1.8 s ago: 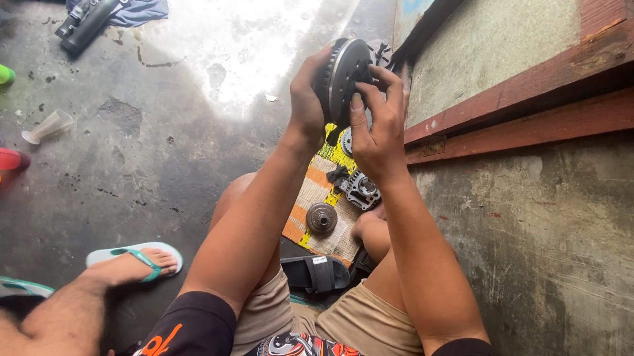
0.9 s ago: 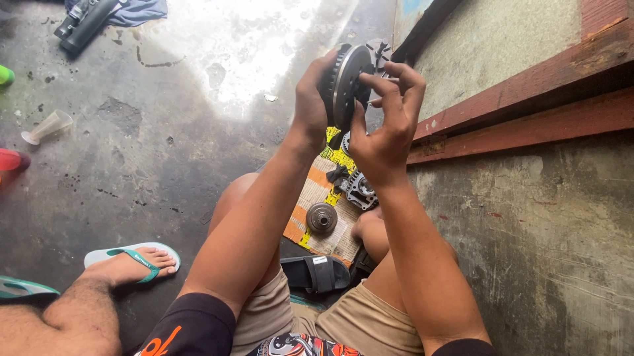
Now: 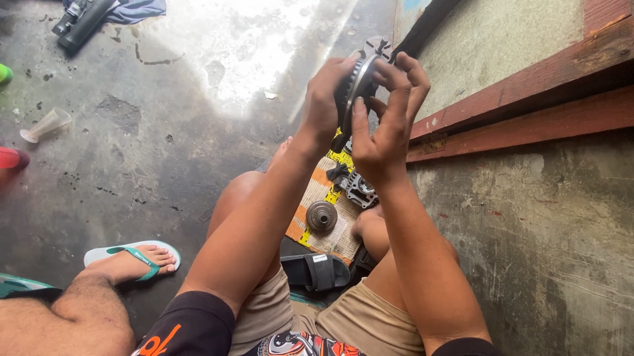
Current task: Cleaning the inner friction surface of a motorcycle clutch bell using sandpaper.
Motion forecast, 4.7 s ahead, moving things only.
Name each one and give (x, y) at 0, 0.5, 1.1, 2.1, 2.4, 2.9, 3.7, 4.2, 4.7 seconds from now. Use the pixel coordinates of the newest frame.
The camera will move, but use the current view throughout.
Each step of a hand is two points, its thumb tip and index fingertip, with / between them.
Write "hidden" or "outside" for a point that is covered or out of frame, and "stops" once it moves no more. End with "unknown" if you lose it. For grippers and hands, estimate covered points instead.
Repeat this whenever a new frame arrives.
round metal pulley assembly with black toothed belt: (359, 91) (365, 99) (369, 99) (371, 103) (377, 108) (378, 105) (369, 98) (366, 97) (363, 98)
left hand: (347, 61)/(367, 70) (369, 80)/(371, 68) (373, 82)/(373, 66) (369, 77)/(374, 79) (379, 87)/(375, 90) (383, 90)/(371, 86) (380, 89)/(363, 86) (376, 87)/(362, 87) (372, 81)/(361, 91)
right hand: (360, 104)/(379, 63) (410, 107)/(436, 59) (436, 103)/(446, 55) (424, 100)/(431, 59) (406, 98)/(418, 59) (401, 97)/(415, 58) (383, 100)/(400, 58) (378, 102)/(395, 58) (369, 105)/(390, 56)

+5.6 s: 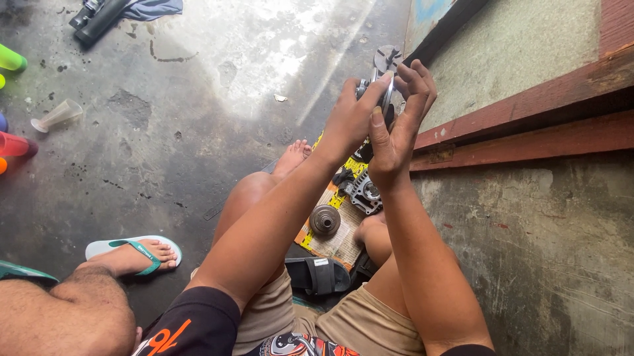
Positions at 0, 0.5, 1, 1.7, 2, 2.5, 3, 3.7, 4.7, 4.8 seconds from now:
left hand: (382, 82)/(374, 94) (383, 82)/(374, 94) (383, 85)/(378, 88) (382, 82)/(374, 94) (382, 85)/(381, 83) (374, 78)/(379, 77) (366, 70)/(379, 87) (368, 72)/(384, 92) (372, 71)/(393, 100) (373, 71)/(392, 98)
right hand: (376, 114)/(399, 66) (375, 114)/(398, 66) (374, 115)/(397, 66) (373, 115)/(396, 68) (370, 118)/(394, 69) (353, 126)/(381, 70) (349, 131)/(374, 74) (353, 116)/(376, 72) (379, 106)/(397, 67) (378, 106)/(395, 66)

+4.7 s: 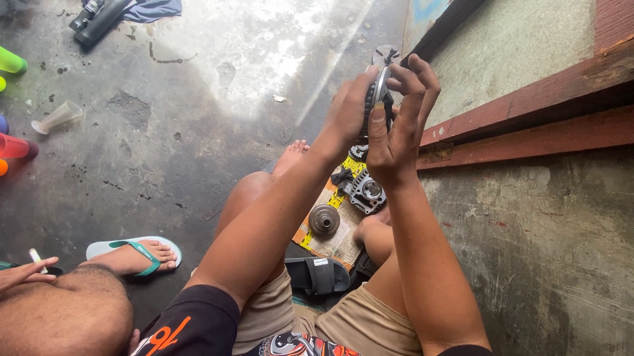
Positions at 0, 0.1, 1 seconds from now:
right hand: (378, 104)/(395, 65) (376, 105)/(393, 64) (396, 102)/(409, 62)

